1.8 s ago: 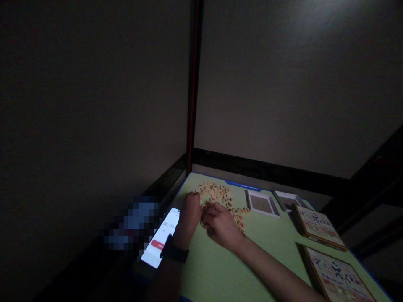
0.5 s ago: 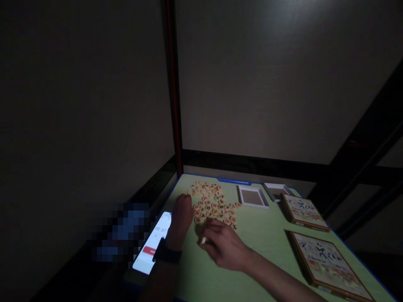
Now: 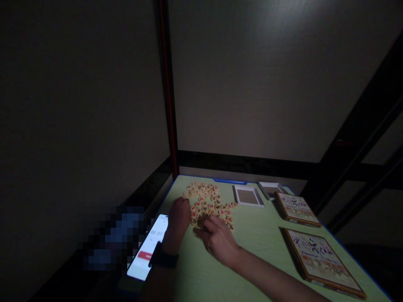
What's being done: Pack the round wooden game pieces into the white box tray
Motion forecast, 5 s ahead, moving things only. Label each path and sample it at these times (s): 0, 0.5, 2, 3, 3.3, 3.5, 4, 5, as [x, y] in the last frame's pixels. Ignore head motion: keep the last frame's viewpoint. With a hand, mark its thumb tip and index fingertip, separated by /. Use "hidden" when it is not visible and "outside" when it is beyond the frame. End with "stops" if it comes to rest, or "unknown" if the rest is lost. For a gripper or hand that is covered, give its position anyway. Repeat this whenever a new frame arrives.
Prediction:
round wooden game piece: hidden [206, 196] [206, 238] [203, 230] [203, 229] [203, 229] hidden hidden
left hand: [185, 206]/[188, 207] [179, 205]/[184, 205] [184, 206]/[187, 207] [184, 210]/[187, 212] [184, 210]/[186, 214] [194, 206]/[195, 206] [208, 213]/[205, 201] [215, 215]/[212, 203]
right hand: [198, 233]/[194, 235] [210, 200]/[209, 202] [203, 246]/[202, 237] [204, 234]/[202, 230] [203, 236]/[202, 219] [212, 234]/[212, 209] [212, 212]/[213, 201] [213, 192]/[212, 193]

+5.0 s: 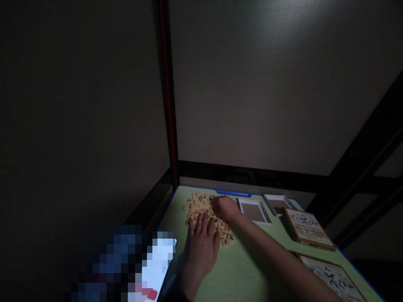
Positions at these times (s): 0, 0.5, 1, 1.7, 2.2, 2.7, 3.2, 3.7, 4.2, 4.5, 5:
right hand: [216, 206]/[214, 207] [219, 206]/[217, 210] [219, 203]/[214, 206] [221, 204]/[216, 210] [223, 201]/[219, 204] [233, 208]/[228, 213] [217, 201]/[212, 200] [205, 200]/[202, 202] [234, 203]/[229, 205] [223, 198]/[218, 200] [219, 202]/[215, 203]

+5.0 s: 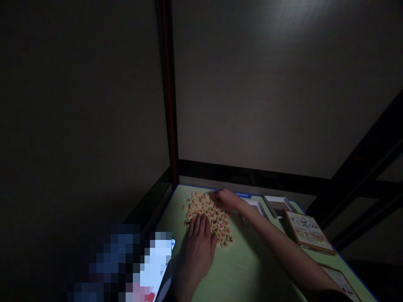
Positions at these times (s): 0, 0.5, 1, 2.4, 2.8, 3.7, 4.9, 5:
left hand: [215, 236]/[210, 220] [216, 236]/[211, 220] [217, 236]/[211, 220] [216, 242]/[215, 242] stops
right hand: [218, 202]/[215, 203] [211, 205]/[209, 206] [217, 206]/[210, 199] [184, 207]/[179, 208] [187, 206]/[178, 209] [191, 210]/[188, 210] [193, 206]/[187, 208] [194, 203]/[187, 205]

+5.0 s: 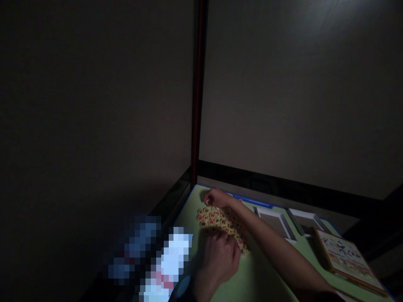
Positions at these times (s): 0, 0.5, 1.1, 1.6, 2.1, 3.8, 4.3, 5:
left hand: [233, 244]/[234, 248] [229, 235]/[229, 234] [231, 237]/[230, 234] [231, 239]/[231, 236] [230, 238]/[230, 235] [230, 240]/[231, 238] stops

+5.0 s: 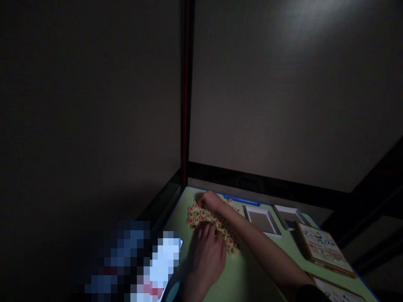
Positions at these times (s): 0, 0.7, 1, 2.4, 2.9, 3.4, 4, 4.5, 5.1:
round wooden game piece: hidden hidden hidden hidden hidden [223, 210] [229, 205] [226, 205] [214, 208]
right hand: [203, 205]/[199, 208] [206, 199]/[202, 201] [206, 203]/[199, 204] [213, 213]/[206, 206] [212, 214]/[206, 210] [217, 207]/[219, 204] [226, 203]/[223, 197] [224, 202]/[223, 200] [217, 209]/[213, 208]

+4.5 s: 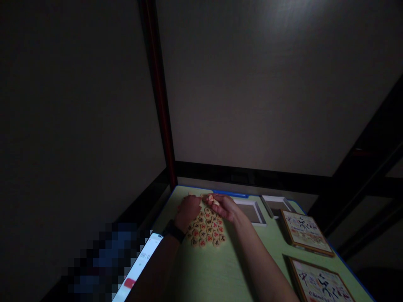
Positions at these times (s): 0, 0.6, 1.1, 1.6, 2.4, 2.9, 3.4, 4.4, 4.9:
round wooden game piece: [212, 200] [203, 204] [202, 201] hidden hidden hidden hidden hidden hidden
left hand: [198, 204]/[200, 205] [193, 203]/[196, 206] [193, 210]/[195, 212] [195, 210]/[197, 211] [229, 238]/[224, 226] [227, 234]/[231, 223] [218, 228]/[225, 220] [225, 240]/[227, 240] [225, 238]/[226, 237]
right hand: [211, 197]/[209, 195] [206, 205]/[201, 204] [205, 206]/[201, 205] [213, 198]/[211, 200] [231, 225]/[223, 220] [238, 233]/[233, 226] [234, 229]/[230, 229] [207, 200]/[202, 200] [205, 203]/[201, 207]

